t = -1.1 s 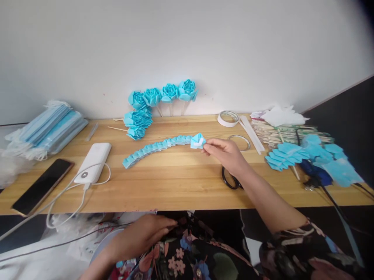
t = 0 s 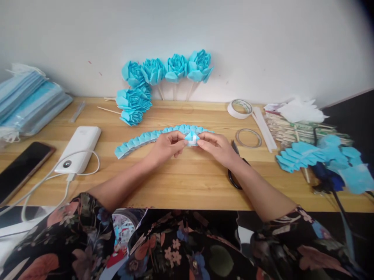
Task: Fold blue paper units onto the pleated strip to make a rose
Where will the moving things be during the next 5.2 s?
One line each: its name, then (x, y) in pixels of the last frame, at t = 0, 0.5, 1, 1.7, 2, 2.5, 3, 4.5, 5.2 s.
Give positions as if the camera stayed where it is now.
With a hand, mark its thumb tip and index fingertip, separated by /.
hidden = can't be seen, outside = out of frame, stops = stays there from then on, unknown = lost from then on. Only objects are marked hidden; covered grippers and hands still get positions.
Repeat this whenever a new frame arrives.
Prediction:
folded blue paper petal: (192, 138) (190, 147) (190, 147) (195, 137) (195, 138) (194, 142) (196, 144) (193, 138) (193, 138)
left hand: (190, 142)/(185, 145) (192, 141)/(188, 145) (192, 142)/(186, 146) (192, 138)/(189, 144) (190, 138)/(187, 144) (192, 145)/(188, 148) (195, 146)/(189, 151) (191, 143)/(189, 146) (191, 143)/(190, 146)
right hand: (196, 141)/(199, 148) (193, 150)/(197, 152) (194, 145)/(192, 147) (199, 139)/(200, 142) (199, 139)/(200, 142) (201, 135)/(197, 143) (198, 138)/(200, 144) (195, 145)/(198, 148) (196, 145)/(197, 148)

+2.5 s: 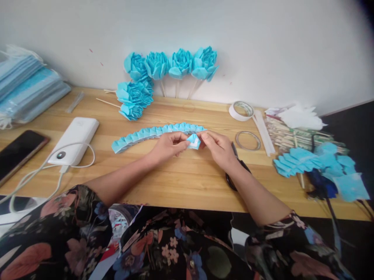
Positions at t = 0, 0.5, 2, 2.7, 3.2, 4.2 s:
right hand: (201, 134)/(197, 142) (198, 137)/(200, 143) (195, 144)/(197, 148) stops

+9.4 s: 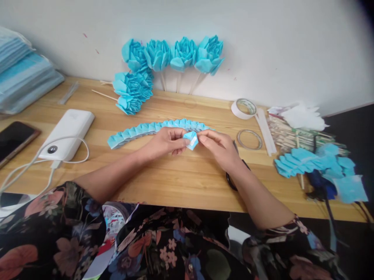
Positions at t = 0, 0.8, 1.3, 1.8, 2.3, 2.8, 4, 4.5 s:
folded blue paper petal: (191, 139) (197, 134) (195, 133) (194, 134) (194, 134) (204, 124) (191, 135) (193, 135)
small white tape backing scrap: hidden hidden hidden hidden hidden (181, 133) (166, 169) (166, 169)
left hand: (193, 142)/(186, 147) (193, 140)/(189, 145) (190, 137)/(191, 140) (188, 140)/(191, 142) (187, 140)/(190, 142) (177, 134)/(179, 137) (186, 134)/(182, 137) (187, 133)/(181, 140)
right hand: (198, 137)/(195, 141) (200, 137)/(201, 141) (197, 139)/(197, 142) (197, 140)/(196, 145) (197, 140)/(197, 145) (209, 129)/(209, 130) (206, 133)/(196, 135) (196, 140)/(197, 145)

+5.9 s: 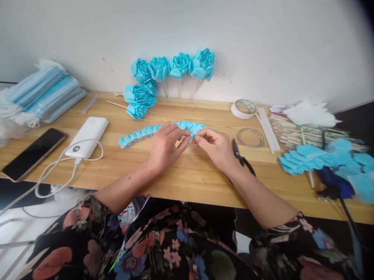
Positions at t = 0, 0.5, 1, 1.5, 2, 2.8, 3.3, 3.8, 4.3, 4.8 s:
left hand: (187, 136)/(189, 138) (189, 136)/(189, 138) (187, 136)/(189, 139) (188, 136)/(189, 139) (186, 137)/(186, 142) (187, 136)/(186, 142) (186, 134)/(186, 136) (189, 137)/(189, 139) (189, 137)/(189, 139) (186, 138)/(184, 145)

